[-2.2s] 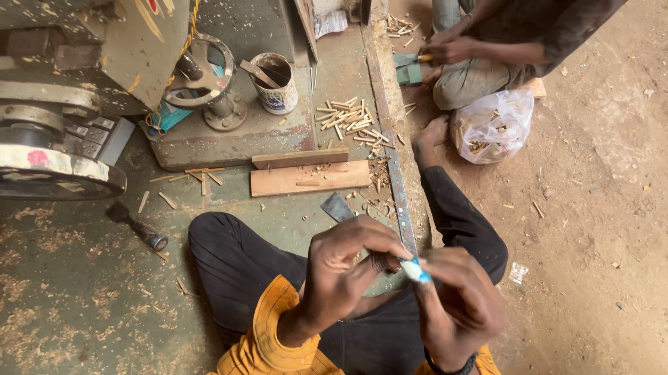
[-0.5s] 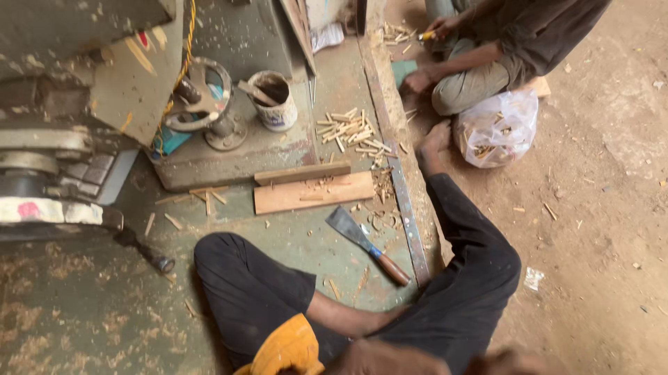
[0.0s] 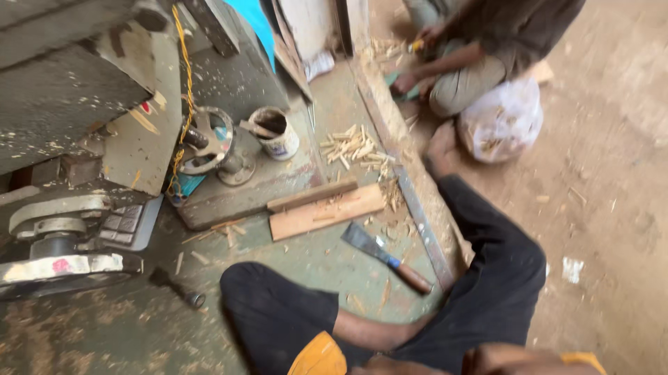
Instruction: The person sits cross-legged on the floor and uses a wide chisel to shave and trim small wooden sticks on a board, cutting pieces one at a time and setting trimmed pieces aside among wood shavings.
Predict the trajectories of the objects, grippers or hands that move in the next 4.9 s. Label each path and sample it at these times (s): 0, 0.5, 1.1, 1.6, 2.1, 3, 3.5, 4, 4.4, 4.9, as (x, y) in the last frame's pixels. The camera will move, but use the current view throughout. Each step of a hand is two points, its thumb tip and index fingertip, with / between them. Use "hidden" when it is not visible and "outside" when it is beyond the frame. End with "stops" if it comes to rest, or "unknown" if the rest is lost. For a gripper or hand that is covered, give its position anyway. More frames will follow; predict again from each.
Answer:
wide chisel with blue collar and wooden handle: (384, 256) (384, 256) (384, 256) (384, 256) (401, 229) (356, 262) (319, 254) (295, 254) (288, 254) (295, 253)
small blue wrapper: hidden hidden (610, 231) (583, 247) (583, 247) (583, 247) (583, 247) (583, 247) hidden hidden
small wooden stick: hidden hidden hidden hidden hidden (319, 212) (326, 209) (327, 210) (333, 209) (332, 208)
right hand: outside outside/(500, 372) (659, 242)/(635, 231) (419, 251)/(419, 245) (392, 288)/(400, 273) (423, 323)/(416, 321) (406, 321)/(415, 306) (397, 319)/(406, 302) stops

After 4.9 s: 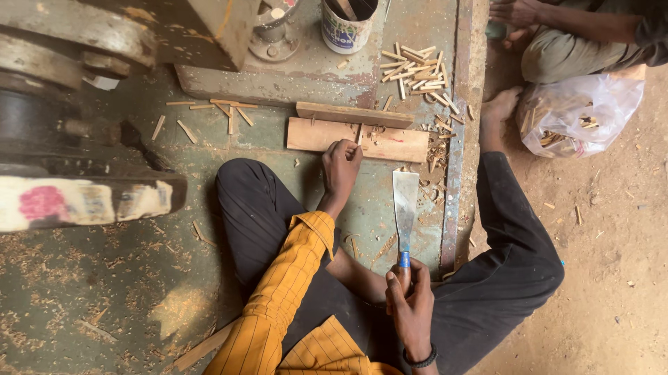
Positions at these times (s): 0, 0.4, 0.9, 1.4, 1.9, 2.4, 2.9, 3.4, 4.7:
wide chisel with blue collar and wooden handle: (404, 240) (399, 231) (376, 195) (378, 203) (363, 196) (363, 194) (362, 187) (357, 194) (370, 180)
left hand: (359, 147)/(355, 148) (358, 154)/(341, 137) (357, 155)/(329, 134) (364, 153)/(324, 133) (359, 153)/(312, 125) (356, 156)/(314, 127) (342, 153)/(312, 126) (335, 154)/(312, 125) (358, 150)/(312, 126)
right hand: (390, 274)/(401, 262) (391, 265)/(403, 247) (376, 229)/(386, 199) (378, 232)/(380, 225) (368, 229)/(376, 202) (367, 227)/(376, 200) (364, 221)/(372, 193) (359, 227)/(367, 200) (368, 210)/(378, 186)

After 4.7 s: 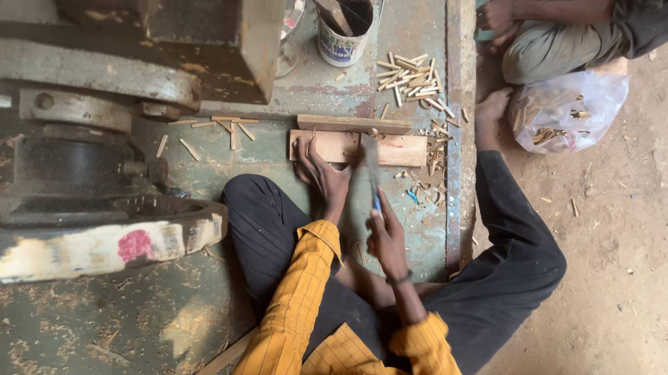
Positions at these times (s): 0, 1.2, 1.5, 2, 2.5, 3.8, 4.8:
wide chisel with blue collar and wooden handle: (374, 187) (361, 187) (359, 177) (397, 205) (424, 231) (364, 180) (391, 214)
left hand: (359, 158)/(312, 137) (346, 154)/(311, 138) (351, 157)/(312, 138) (360, 157)/(327, 135) (354, 155)/(350, 151) (344, 163)/(339, 172) (357, 159)/(352, 151)
right hand: (372, 216)/(380, 191) (358, 218)/(365, 190) (357, 208)/(364, 181) (387, 234)/(389, 216) (409, 259)/(406, 246) (362, 210)/(368, 180) (386, 241)/(398, 215)

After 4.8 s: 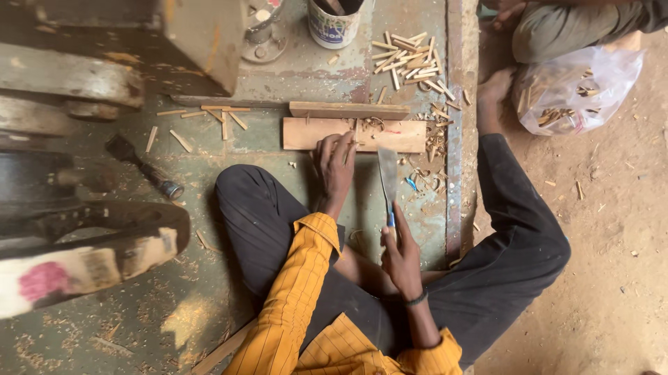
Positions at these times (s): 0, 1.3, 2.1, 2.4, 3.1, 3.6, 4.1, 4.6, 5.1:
wide chisel with blue collar and wooden handle: (389, 202) (361, 190) (359, 187) (357, 182) (359, 163) (356, 181) (356, 163) (399, 202) (442, 200)
small wooden stick: (354, 131) (358, 129) (358, 129) (358, 129) (358, 129) (358, 129) (356, 130) (355, 131) (375, 172)
left hand: (354, 147)/(349, 138) (331, 160)/(327, 149) (329, 153)/(323, 146) (340, 153)/(324, 148) (343, 154)/(323, 149) (335, 152)/(324, 149) (344, 153)/(324, 149) (355, 147)/(338, 136) (359, 169)/(364, 163)
right hand: (385, 230)/(397, 203) (361, 222)/(368, 190) (357, 216)/(364, 186) (354, 211)/(363, 180) (355, 195)/(365, 166) (352, 213)/(364, 182) (352, 197)/(363, 167) (389, 230)/(393, 230) (415, 221)/(417, 216)

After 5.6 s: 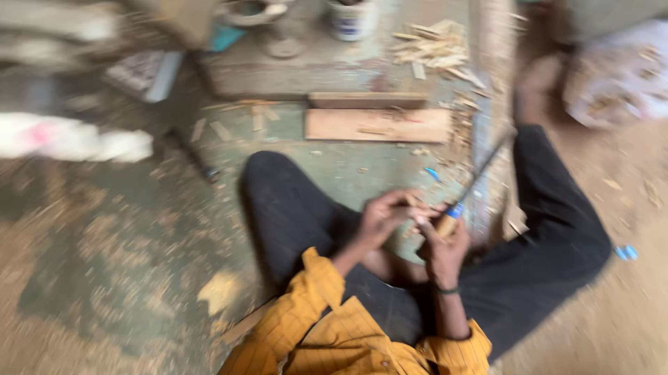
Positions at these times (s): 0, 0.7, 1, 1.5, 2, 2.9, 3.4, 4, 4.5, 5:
wide chisel with blue collar and wooden handle: (466, 194) (492, 211) (507, 212) (493, 214) (481, 208) (455, 207) (389, 188) stops
small wooden stick: hidden hidden hidden hidden (363, 125) (379, 119) stops
left hand: (412, 207)/(417, 193) (253, 99)/(248, 91) (388, 81)/(385, 73) (403, 54)/(406, 45) (367, 128)/(365, 123) (375, 142)/(346, 113) (359, 141)/(335, 117) (348, 145)/(331, 118) (355, 142)/(331, 118) (354, 144)/(330, 119)
right hand: (422, 217)/(434, 208) (465, 230)/(463, 225) (476, 232)/(476, 225) (466, 235)/(464, 226) (457, 227)/(457, 220) (437, 230)/(445, 219) (386, 213)/(397, 190) (383, 207)/(394, 185) stops

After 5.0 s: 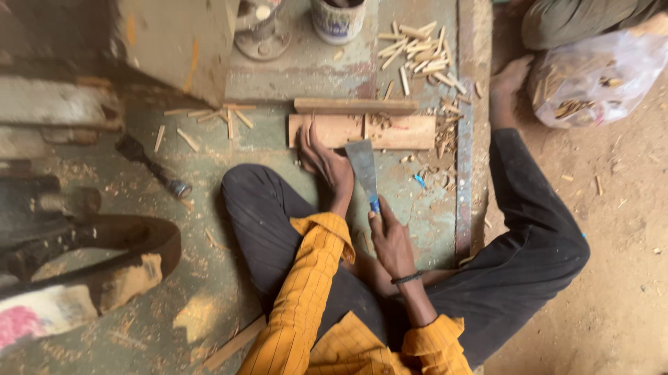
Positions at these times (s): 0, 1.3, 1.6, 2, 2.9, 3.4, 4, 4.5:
wide chisel with blue collar and wooden handle: (372, 193) (370, 192) (368, 179) (365, 168) (410, 213) (397, 207) (373, 188) (365, 167)
left hand: (335, 148)/(311, 124) (340, 147)/(312, 125) (355, 143)/(313, 127) (357, 147)/(313, 126) (363, 139)/(360, 134) (364, 140)/(350, 149) (350, 146)/(341, 146) (357, 148)/(330, 145)
right hand: (372, 213)/(381, 193) (372, 215)/(382, 186) (369, 202)/(379, 176) (365, 188)/(376, 162) (400, 234)/(396, 218) (391, 231)/(402, 208) (371, 212)/(381, 184) (365, 190)/(377, 162)

